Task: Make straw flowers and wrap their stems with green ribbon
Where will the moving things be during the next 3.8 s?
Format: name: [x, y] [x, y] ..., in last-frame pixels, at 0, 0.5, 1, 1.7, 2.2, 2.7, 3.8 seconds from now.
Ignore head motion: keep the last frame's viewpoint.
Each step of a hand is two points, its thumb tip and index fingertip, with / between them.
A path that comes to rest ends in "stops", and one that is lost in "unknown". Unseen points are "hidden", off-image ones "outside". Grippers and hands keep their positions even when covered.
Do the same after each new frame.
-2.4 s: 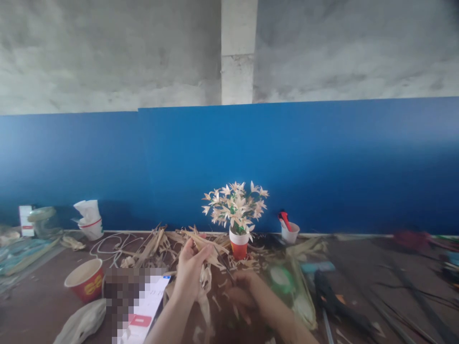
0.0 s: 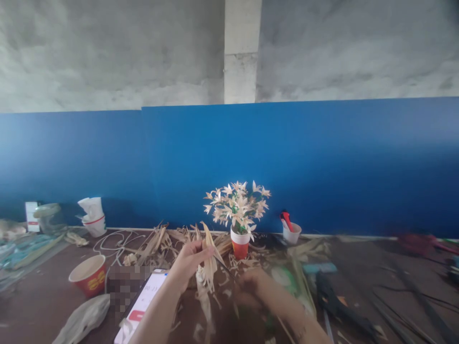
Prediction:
right hand: [238, 298]/[239, 302] [238, 299]/[237, 303] [238, 304]/[235, 305] [237, 303]/[233, 304] [238, 304]/[234, 303] [234, 294]/[234, 295] [230, 288]/[230, 294]

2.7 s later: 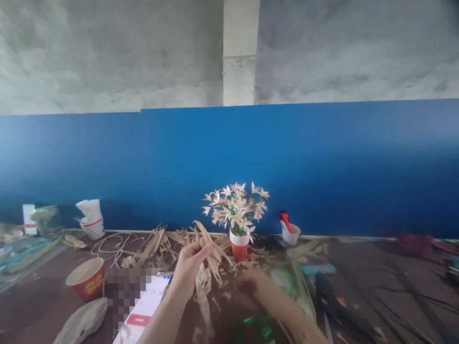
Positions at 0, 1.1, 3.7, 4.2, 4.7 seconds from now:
dried corn husk piece: [209, 245] [211, 247] [214, 257] [207, 249] [210, 248]
left hand: [213, 244]/[213, 251] [214, 244]/[212, 251] [221, 254]/[218, 262] [215, 248]/[212, 253] [217, 249]/[214, 248]
right hand: [234, 297]/[233, 297] [230, 290]/[229, 296] [246, 300]/[244, 299] [245, 297]/[243, 297] unknown

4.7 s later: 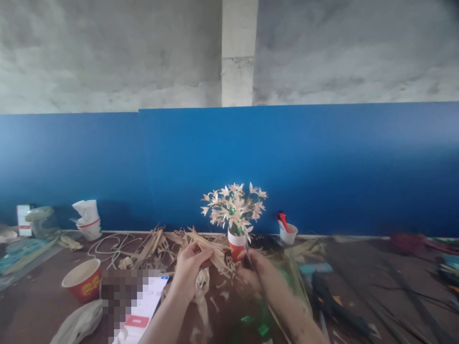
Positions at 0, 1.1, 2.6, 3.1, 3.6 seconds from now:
dried corn husk piece: [209, 248] [209, 247] [218, 260] [224, 262] [226, 264]
left hand: [215, 249]/[212, 248] [211, 246]/[211, 246] [222, 252]/[219, 257] [229, 260]/[227, 263] [229, 259]/[226, 263]

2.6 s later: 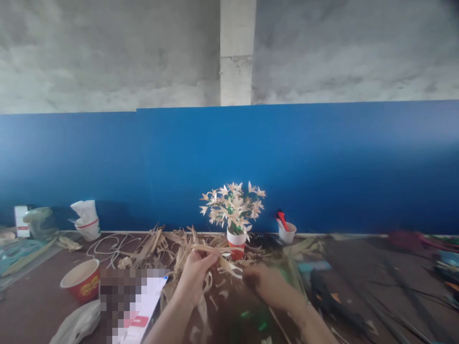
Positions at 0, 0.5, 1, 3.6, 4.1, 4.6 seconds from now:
dried corn husk piece: [217, 259] [223, 262] [225, 263] [202, 245] [204, 240] [205, 241]
small scissors: [240, 270] hidden hidden hidden [224, 273] [223, 273]
left hand: [221, 252]/[219, 256] [228, 259]/[226, 262] [228, 258]/[225, 262] [208, 247]/[199, 239] stops
right hand: [249, 292]/[242, 291] [234, 286]/[225, 274] [231, 285]/[225, 276] unknown

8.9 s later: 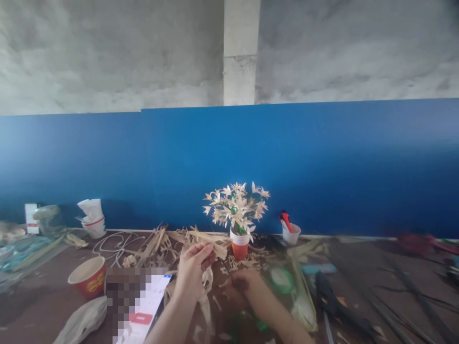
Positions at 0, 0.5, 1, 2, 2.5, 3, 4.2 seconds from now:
dried corn husk piece: [211, 244] [207, 241] [213, 244] [215, 247] [216, 251] [214, 247] [220, 257]
small scissors: [231, 275] [234, 271] [232, 273] hidden hidden [241, 264] [238, 261]
left hand: [215, 245]/[206, 249] [209, 242]/[206, 242] [216, 248]/[212, 247] [217, 251]/[212, 252] [217, 254]/[213, 254] [215, 251]/[210, 252] [234, 257]/[233, 276]
right hand: [225, 290]/[227, 294] [234, 293]/[234, 294] [233, 297]/[233, 298] unknown

